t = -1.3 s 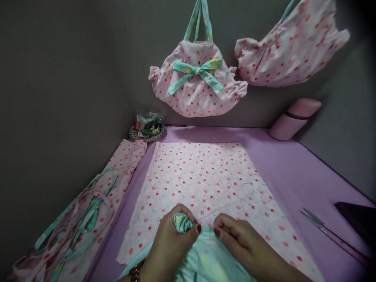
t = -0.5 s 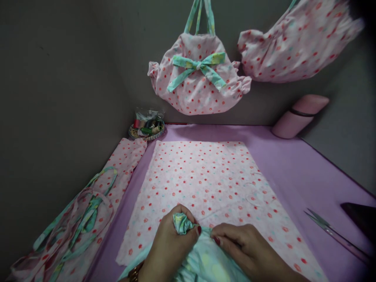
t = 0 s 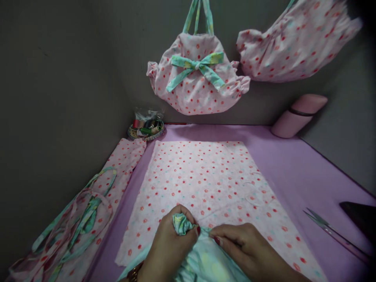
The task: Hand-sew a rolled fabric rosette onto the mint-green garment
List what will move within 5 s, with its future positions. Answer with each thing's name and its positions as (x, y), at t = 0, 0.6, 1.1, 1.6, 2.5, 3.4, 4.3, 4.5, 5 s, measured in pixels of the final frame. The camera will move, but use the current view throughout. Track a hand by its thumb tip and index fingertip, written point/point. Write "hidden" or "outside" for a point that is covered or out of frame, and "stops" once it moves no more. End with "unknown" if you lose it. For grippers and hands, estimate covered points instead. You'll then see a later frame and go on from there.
mint-green garment: (208, 259) (209, 262) (209, 264) (207, 260) (208, 259) (209, 263) (207, 265) stops
rolled mint fabric rosette: (182, 224) (186, 235) (187, 237) (185, 227) (182, 225) (183, 225) (181, 223) (180, 220) (182, 223)
left hand: (199, 229)/(192, 226) (197, 237)/(198, 241) (199, 235)/(197, 242) (201, 226)/(193, 229) (202, 227)/(192, 226) (211, 238)/(194, 229) (208, 231)/(189, 226) (206, 233)/(190, 223) (209, 232)/(192, 226)
right hand: (218, 237)/(209, 251) (214, 238)/(215, 257) (211, 235)/(209, 252) (215, 236)/(209, 252) (215, 234)/(211, 250) (218, 245)/(217, 266) (211, 235)/(209, 247) (214, 235)/(214, 246) (209, 232)/(210, 245)

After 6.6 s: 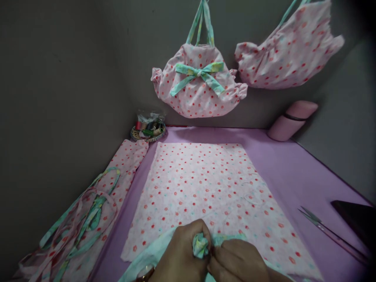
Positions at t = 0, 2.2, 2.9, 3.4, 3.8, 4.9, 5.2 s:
mint-green garment: (210, 266) (236, 262) (234, 262) (232, 261) (224, 257) (210, 254) (210, 254)
rolled mint fabric rosette: (200, 245) (193, 229) (193, 229) (191, 228) (185, 222) (183, 218) (182, 218)
sewing needle with thread: hidden hidden (235, 200) (242, 198) (233, 228) (210, 227) (210, 227)
left hand: (204, 260)/(207, 252) (218, 242)/(205, 237) (219, 242)/(205, 236) (219, 239)/(202, 233) (210, 223)/(194, 223) (203, 220)/(193, 218) (202, 221)/(192, 218)

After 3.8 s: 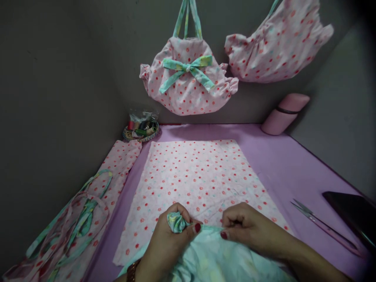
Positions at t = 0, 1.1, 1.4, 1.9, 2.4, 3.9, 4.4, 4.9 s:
mint-green garment: (216, 255) (203, 253) (203, 253) (203, 253) (203, 255) (205, 257) (203, 257) (200, 263)
sewing needle with thread: (226, 225) (204, 225) (204, 225) (204, 225) (202, 225) (202, 231) (199, 226) (196, 222)
right hand: (221, 233)/(231, 241) (211, 230)/(206, 241) (212, 230)/(207, 242) (212, 230)/(207, 242) (207, 229)/(208, 246) (211, 237)/(212, 257) (206, 230)/(208, 244) (205, 227)/(206, 235)

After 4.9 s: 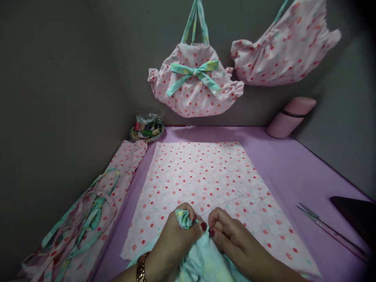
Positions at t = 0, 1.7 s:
mint-green garment: (206, 261) (223, 269)
sewing needle with thread: (201, 222) (275, 187)
right hand: (211, 227)/(211, 234) (253, 204)/(254, 197)

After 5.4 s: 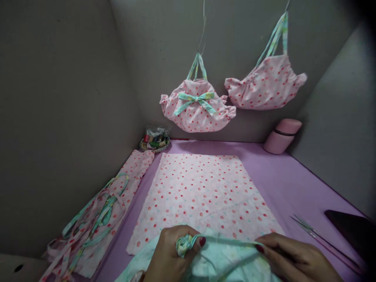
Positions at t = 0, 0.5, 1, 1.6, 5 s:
mint-green garment: (224, 260) (226, 256) (222, 259) (225, 261) (210, 252)
rolled mint fabric rosette: (185, 244) (186, 245) (183, 236) (188, 232) (185, 235)
left hand: (202, 237)/(203, 247) (207, 238)/(209, 246) (204, 232)/(204, 242) (211, 236)/(202, 240) (206, 231)/(203, 240)

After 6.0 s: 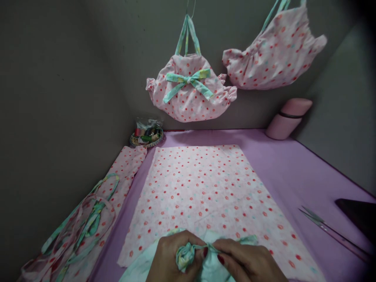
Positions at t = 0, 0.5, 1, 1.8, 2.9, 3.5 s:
mint-green garment: (212, 265) (212, 268) (213, 273) (210, 269) (212, 277) (207, 276)
rolled mint fabric rosette: (185, 256) (191, 271) (192, 269) (184, 245) (188, 251) (186, 244)
sewing needle with thread: hidden hidden hidden (210, 246) (214, 264) (208, 256)
left hand: (207, 249)/(206, 255) (208, 264)/(209, 258) (212, 262)/(210, 259) (207, 241)/(204, 252) (212, 260)/(209, 269) (210, 250)/(205, 258)

